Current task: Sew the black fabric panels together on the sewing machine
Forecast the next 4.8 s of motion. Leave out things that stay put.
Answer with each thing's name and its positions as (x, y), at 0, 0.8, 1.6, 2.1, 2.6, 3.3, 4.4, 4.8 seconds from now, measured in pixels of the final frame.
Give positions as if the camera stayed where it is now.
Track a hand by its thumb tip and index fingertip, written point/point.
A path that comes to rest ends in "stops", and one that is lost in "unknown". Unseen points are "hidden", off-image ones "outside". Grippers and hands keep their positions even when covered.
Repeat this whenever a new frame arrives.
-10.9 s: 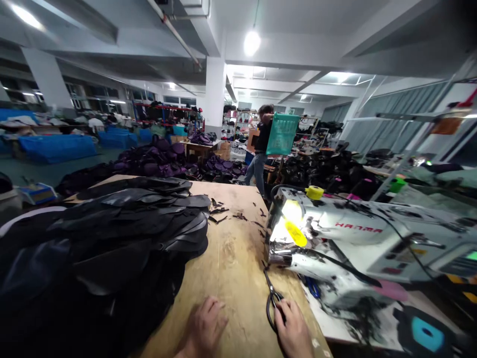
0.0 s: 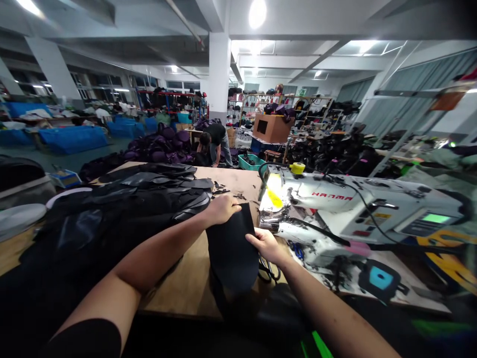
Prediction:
black leather panel with long strip: (233, 257) (245, 261) (248, 258) (249, 257) (250, 248) (249, 234) (259, 260) (253, 243)
left hand: (240, 209)/(235, 214) (250, 226)/(247, 231) (258, 223)/(259, 226) unknown
right hand: (245, 237)/(243, 240) (256, 230)/(254, 235) (262, 231)/(264, 240) (263, 229)/(264, 237) (264, 224)/(264, 231) (266, 254)/(266, 260) (267, 239)/(267, 244) (265, 225)/(264, 231)

